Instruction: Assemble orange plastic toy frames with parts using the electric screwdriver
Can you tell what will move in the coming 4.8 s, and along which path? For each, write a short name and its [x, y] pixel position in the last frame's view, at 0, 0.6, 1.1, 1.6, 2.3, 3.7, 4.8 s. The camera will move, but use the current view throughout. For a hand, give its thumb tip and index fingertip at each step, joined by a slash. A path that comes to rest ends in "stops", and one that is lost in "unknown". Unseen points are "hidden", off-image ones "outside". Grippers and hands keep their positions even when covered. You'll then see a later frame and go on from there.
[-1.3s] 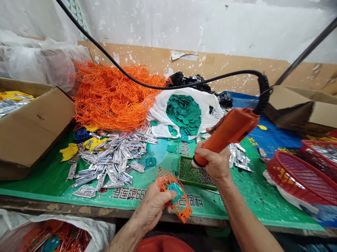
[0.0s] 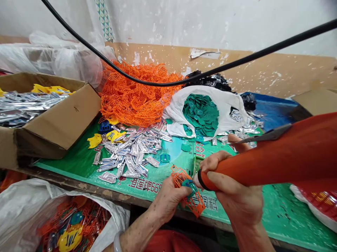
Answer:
orange electric screwdriver: [274, 162] [273, 164] [266, 159] [294, 144] [260, 141] [291, 162] [292, 164]
left hand: [193, 191]/[191, 185] [198, 187]/[194, 183] [195, 189]/[190, 185] [194, 189]/[191, 187] [194, 189]/[190, 189] [189, 183]/[187, 179] [191, 184]/[188, 184]
right hand: [207, 170]/[228, 137] [202, 173]/[213, 155] [195, 174]/[204, 165] [230, 152]/[242, 144] [217, 151]/[222, 152] [224, 170]/[244, 141] [214, 173]/[231, 144]

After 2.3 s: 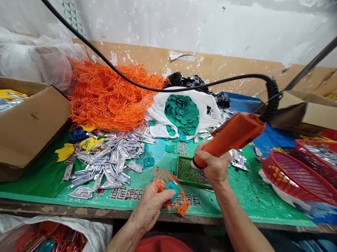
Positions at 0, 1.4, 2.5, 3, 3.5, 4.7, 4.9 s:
orange electric screwdriver: [230, 137] [248, 155] [249, 157] [250, 152] [233, 141] [233, 140] [250, 145]
orange plastic toy frame with teal cap: [172, 190] [167, 189] [167, 189] [168, 188] stops
left hand: [177, 190]/[174, 191] [172, 185]/[170, 181] [173, 186]/[172, 186] [172, 184]/[170, 183] [171, 181]/[169, 178] [171, 178]/[168, 179] [170, 178]/[167, 179]
right hand: [195, 150]/[200, 150] [197, 169]/[213, 140] [190, 173]/[204, 143] [198, 164]/[206, 153] [196, 153]/[200, 153] [197, 151]/[201, 151] [206, 156]/[217, 137]

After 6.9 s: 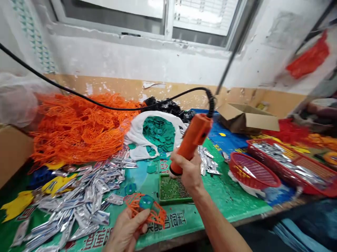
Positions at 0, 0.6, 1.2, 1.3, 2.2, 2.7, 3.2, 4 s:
orange electric screwdriver: [191, 142] [215, 125] stops
orange plastic toy frame with teal cap: [146, 206] [133, 209] [134, 207] [136, 206] [144, 204] [145, 200] [153, 198] [166, 209]
small silver plastic part: hidden hidden hidden hidden [183, 195] [143, 212] [156, 212] [169, 221]
left hand: [152, 207]/[149, 204] [142, 206]/[137, 205] [138, 199]/[139, 195] [138, 200]/[139, 195] [143, 197]/[147, 193] [142, 197]/[151, 207] [152, 209]/[159, 223] [158, 234]/[170, 227]
right hand: [172, 155]/[174, 152] [196, 171]/[198, 167] [208, 177]/[204, 177] [206, 176]/[203, 176] [184, 194]/[183, 191] [147, 209]/[145, 208] [158, 215]/[152, 215] [174, 235]/[168, 228]

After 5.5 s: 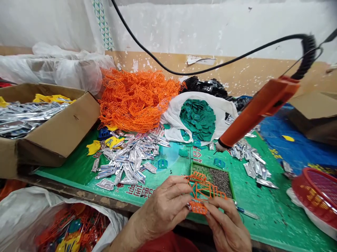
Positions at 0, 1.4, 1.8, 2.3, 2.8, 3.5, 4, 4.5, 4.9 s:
orange electric screwdriver: [254, 113] [254, 113] [254, 113] [254, 113] [254, 113] [238, 105] [241, 142] [240, 146] [239, 148]
orange plastic toy frame with teal cap: [201, 192] [189, 182] [183, 185] [177, 196] [173, 192] [172, 194] [177, 199] stops
small silver plastic part: [191, 206] [190, 196] [186, 191] [181, 187] [177, 183] [178, 184] [181, 187] [183, 188] [184, 189]
left hand: [189, 203]/[196, 204] [185, 198]/[186, 202] [189, 197]/[189, 209] [184, 193]/[183, 197] [182, 188]/[175, 192] [181, 190]/[180, 191] [186, 193]/[184, 195] [188, 193]/[185, 196] [189, 195]/[187, 195]
right hand: [210, 209]/[204, 206] [187, 197]/[190, 204] [191, 193]/[186, 204] [227, 170]/[234, 159] [274, 100]/[331, 84] [214, 108]/[227, 104] [211, 149]/[219, 144] [210, 152]/[220, 141] [209, 152]/[216, 148]

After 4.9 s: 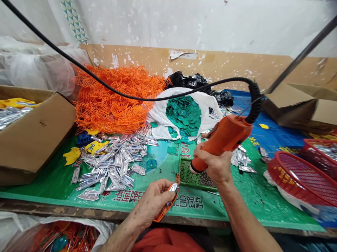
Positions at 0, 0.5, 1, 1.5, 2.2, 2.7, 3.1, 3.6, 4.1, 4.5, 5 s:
orange electric screwdriver: [220, 141] [241, 140] [225, 149] [223, 150] [229, 159] [231, 163] [247, 160] [237, 146] [231, 147] [230, 148] [235, 148]
orange plastic toy frame with teal cap: [168, 198] [169, 198] [168, 199] [169, 200] [168, 201] [168, 201] [167, 196] [165, 193] [167, 195] [170, 189] [167, 174]
small silver plastic part: [173, 188] [174, 187] [173, 188] [173, 188] [173, 188] [174, 188] [171, 185] [168, 181] [170, 185] [170, 196] [166, 180]
left hand: [178, 193]/[176, 193] [178, 194]/[178, 192] [180, 192]/[179, 193] [181, 193]/[178, 193] [181, 194]/[180, 191] [180, 194]/[180, 190] [177, 192]/[178, 187] [171, 186]/[166, 172] [175, 191]/[175, 182] [171, 208]/[180, 190] [166, 187]/[170, 183]
right hand: [194, 149]/[200, 143] [207, 147]/[215, 130] [193, 158]/[203, 135] [191, 158]/[200, 135] [189, 166]/[195, 167] [187, 166]/[194, 157] [201, 162]/[215, 139] [204, 150]/[210, 152] [201, 151]/[207, 152] [199, 151]/[207, 151] [205, 150]/[212, 149]

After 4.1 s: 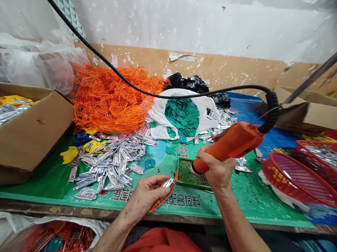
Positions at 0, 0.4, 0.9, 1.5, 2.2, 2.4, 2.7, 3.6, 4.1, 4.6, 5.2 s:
orange electric screwdriver: [227, 146] [227, 146] [230, 145] [234, 152] [227, 154] [228, 154] [227, 155] [227, 159] [227, 159] [243, 153] [241, 131]
orange plastic toy frame with teal cap: [165, 193] [168, 188] [165, 173] [165, 175] [165, 175] [165, 175] [165, 176] [166, 177] [166, 179] [168, 176] [167, 186]
small silver plastic part: [168, 183] [168, 195] [164, 179] [168, 179] [169, 178] [169, 178] [169, 179] [168, 181] [168, 183] [169, 181] [168, 179]
left hand: [173, 190]/[173, 181] [169, 207]/[178, 188] [165, 186]/[169, 182] [170, 189]/[175, 181] [171, 190]/[176, 173] [171, 190]/[178, 175] [172, 191]/[178, 176] [173, 189]/[178, 183] [174, 188]/[177, 185] [171, 191]/[169, 189] [164, 183]/[166, 184]
right hand: [199, 151]/[204, 151] [197, 151]/[205, 151] [202, 149]/[209, 148] [211, 155]/[219, 139] [202, 160]/[211, 139] [202, 160]/[209, 145] [202, 160]/[208, 147] [189, 166]/[202, 142] [183, 170]/[195, 144] [207, 158]/[218, 136] [208, 137]/[215, 137]

